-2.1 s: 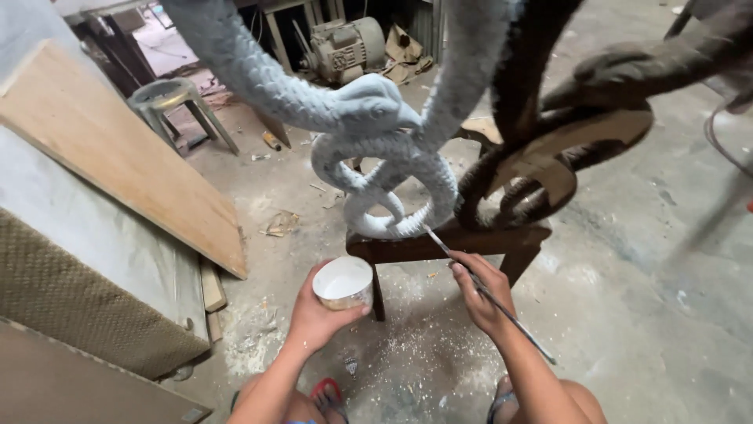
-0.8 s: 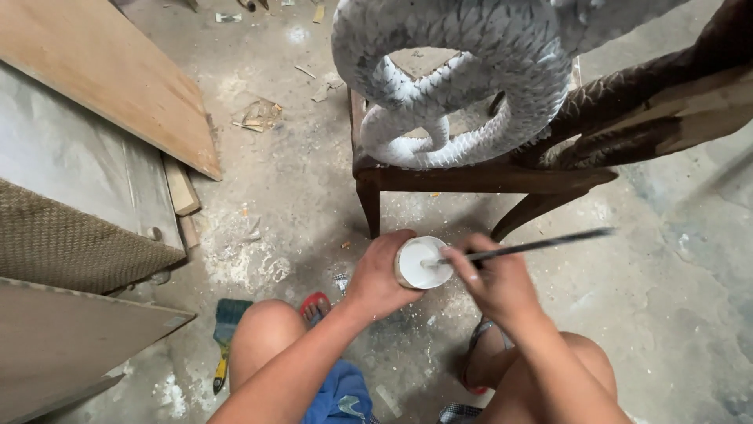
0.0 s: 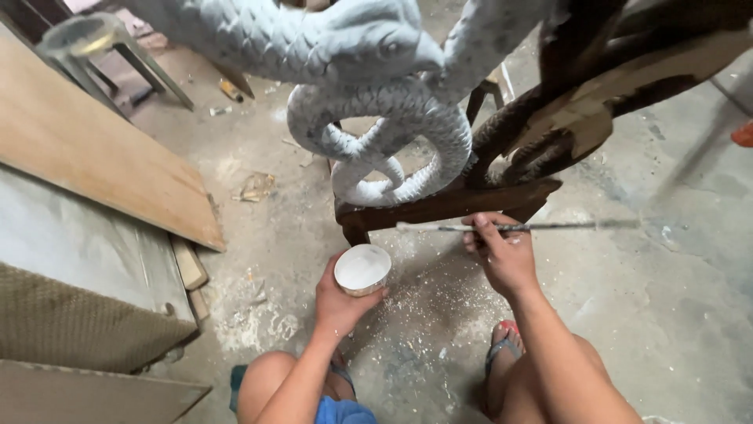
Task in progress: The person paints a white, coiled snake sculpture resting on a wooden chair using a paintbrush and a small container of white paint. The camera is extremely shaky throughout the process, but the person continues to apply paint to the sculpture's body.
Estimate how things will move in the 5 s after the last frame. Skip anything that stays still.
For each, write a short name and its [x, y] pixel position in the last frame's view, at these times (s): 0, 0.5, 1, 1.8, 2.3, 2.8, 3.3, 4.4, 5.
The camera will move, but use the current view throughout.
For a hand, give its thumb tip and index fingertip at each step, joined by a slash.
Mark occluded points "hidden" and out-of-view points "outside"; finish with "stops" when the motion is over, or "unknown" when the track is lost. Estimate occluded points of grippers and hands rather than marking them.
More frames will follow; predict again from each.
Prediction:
small cup of white paint: [362, 271] [358, 270] [356, 273] [359, 273] [363, 274] [356, 277] [348, 277] [364, 269] [362, 268]
long thin paintbrush: [518, 226] [515, 251] [496, 223] [461, 214] [456, 219] [462, 216] [443, 212] [462, 213] [490, 215]
left hand: [387, 294]/[352, 253] [383, 294]/[348, 255] [379, 296]/[348, 257] [386, 298]/[350, 259] [391, 297]/[355, 258] [383, 301]/[346, 262] [376, 298]/[339, 264] [388, 287]/[360, 259] [391, 288]/[352, 252]
right hand: [475, 214]/[464, 221] [481, 219]/[468, 203] [485, 197]/[468, 183] [448, 196]/[435, 186] [447, 207]/[433, 199] [448, 198]/[434, 190] [438, 201]/[423, 192] [445, 191]/[432, 190] [458, 198]/[446, 197]

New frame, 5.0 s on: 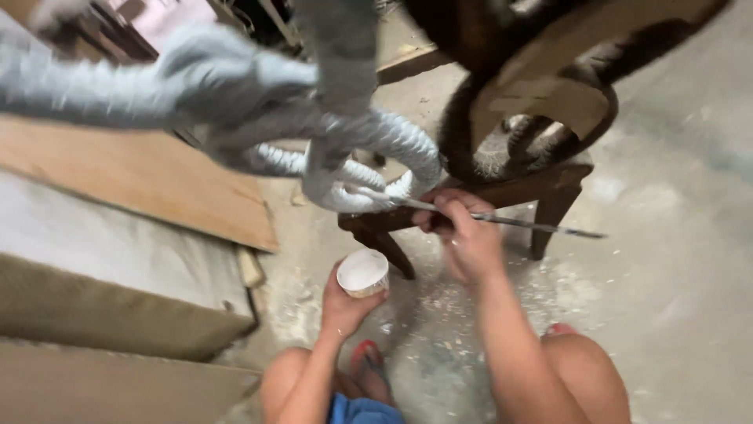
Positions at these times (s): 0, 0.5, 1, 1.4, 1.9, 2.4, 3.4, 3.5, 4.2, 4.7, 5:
small cup of white paint: [364, 273] [373, 289] [354, 289] [347, 289] [342, 284] [352, 281] [344, 286] [343, 286] [347, 285] [337, 287] [332, 289]
long thin paintbrush: [476, 216] [404, 244] [449, 225] [481, 229] [440, 207] [424, 215] [425, 215] [428, 216] [457, 228] [446, 223] [442, 230]
left hand: [391, 293]/[356, 256] [383, 313]/[363, 268] [368, 317]/[342, 273] [367, 318]/[338, 276] [366, 305]/[337, 271] [381, 307]/[348, 265] [372, 311]/[339, 272] [370, 310]/[338, 271] [376, 309]/[342, 269] [364, 312]/[332, 270] [359, 313]/[327, 269]
right hand: [438, 199]/[426, 199] [356, 270]/[366, 274] [410, 235]/[412, 246] [460, 203]/[447, 208] [436, 191]/[422, 187] [427, 204]/[413, 194] [416, 199]/[404, 194] [413, 200]/[402, 197] [425, 204]/[415, 200] [432, 208]/[422, 198] [428, 214]/[417, 202]

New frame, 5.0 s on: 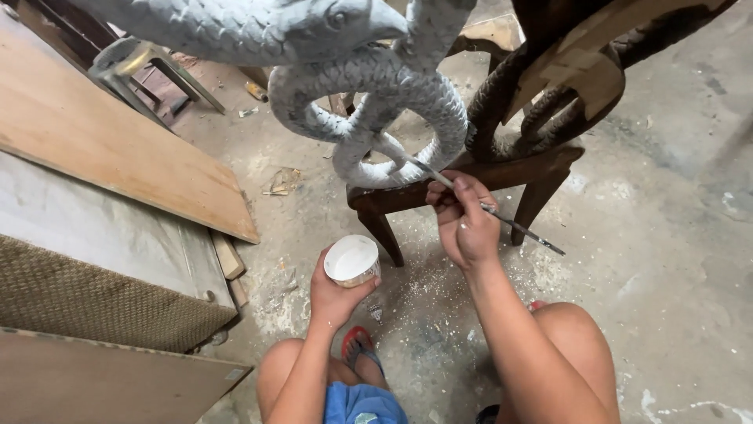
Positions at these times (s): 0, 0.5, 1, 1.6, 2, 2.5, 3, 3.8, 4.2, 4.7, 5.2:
small cup of white paint: [352, 261] [351, 261] [357, 265] [355, 266] [359, 266] [358, 265] [353, 266] [380, 273] [380, 273] [367, 268] [357, 265]
long thin paintbrush: [471, 198] [461, 203] [461, 250] [456, 248] [424, 257] [427, 251] [427, 261] [454, 214] [469, 206] [494, 195] [495, 224]
left hand: [381, 283]/[345, 243] [379, 285]/[344, 245] [380, 290]/[349, 251] [377, 294]/[345, 253] [379, 292]/[347, 250] [377, 294]/[345, 250] [374, 295]/[341, 251] [390, 300]/[366, 255] [388, 299]/[366, 255] [381, 297]/[353, 253] [378, 293]/[343, 250]
right hand: [458, 183]/[446, 172] [456, 193]/[448, 181] [422, 206]/[412, 197] [419, 206]/[408, 195] [397, 223]/[392, 209] [410, 224]/[406, 207] [394, 218]/[386, 204] [387, 252]/[393, 256] [403, 241]/[408, 245] [436, 212]/[440, 222] [434, 239]/[428, 235]

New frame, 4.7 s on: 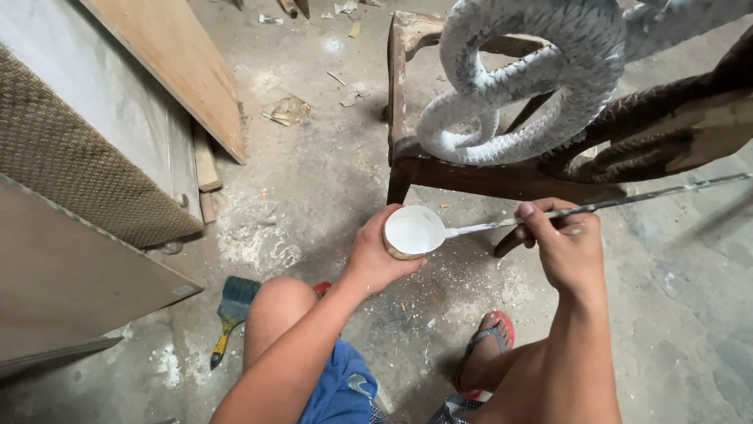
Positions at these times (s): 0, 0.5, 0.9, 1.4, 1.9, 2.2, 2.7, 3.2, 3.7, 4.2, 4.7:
long thin paintbrush: [592, 207] [594, 235] [551, 238] [559, 241] [582, 248] [501, 235] [591, 255] [570, 254] [554, 249] [518, 219] [511, 212]
right hand: [520, 203]/[516, 213] [521, 228]/[513, 222] [538, 208]/[549, 173] [544, 205]/[553, 169] [559, 191]/[568, 155] [490, 198]/[508, 162] [567, 188]/[565, 155] [554, 200]/[550, 169] [535, 191]/[536, 156] [497, 160]/[500, 129] [483, 149]/[486, 129]

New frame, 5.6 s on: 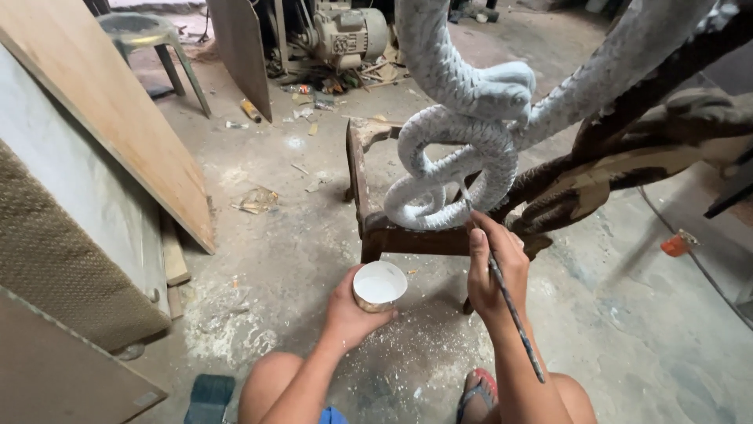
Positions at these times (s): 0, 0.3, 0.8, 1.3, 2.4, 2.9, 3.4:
small cup of white paint: [380, 286] [381, 288] [382, 289] [386, 291] [409, 303] [396, 294] [391, 291]
long thin paintbrush: [500, 279] [495, 280] [496, 282] [534, 275] [533, 266] [532, 271] [533, 276]
left hand: [396, 314]/[368, 268] [399, 315]/[371, 270] [399, 318]/[367, 269] [402, 319]/[372, 272] [417, 330]/[399, 284] [408, 321]/[385, 276] [409, 316]/[382, 275]
right hand: [476, 232]/[472, 216] [471, 235]/[469, 221] [476, 250]/[473, 227] [517, 246]/[503, 224] [473, 276]/[468, 286] [481, 268]/[472, 275] [516, 255]/[508, 235]

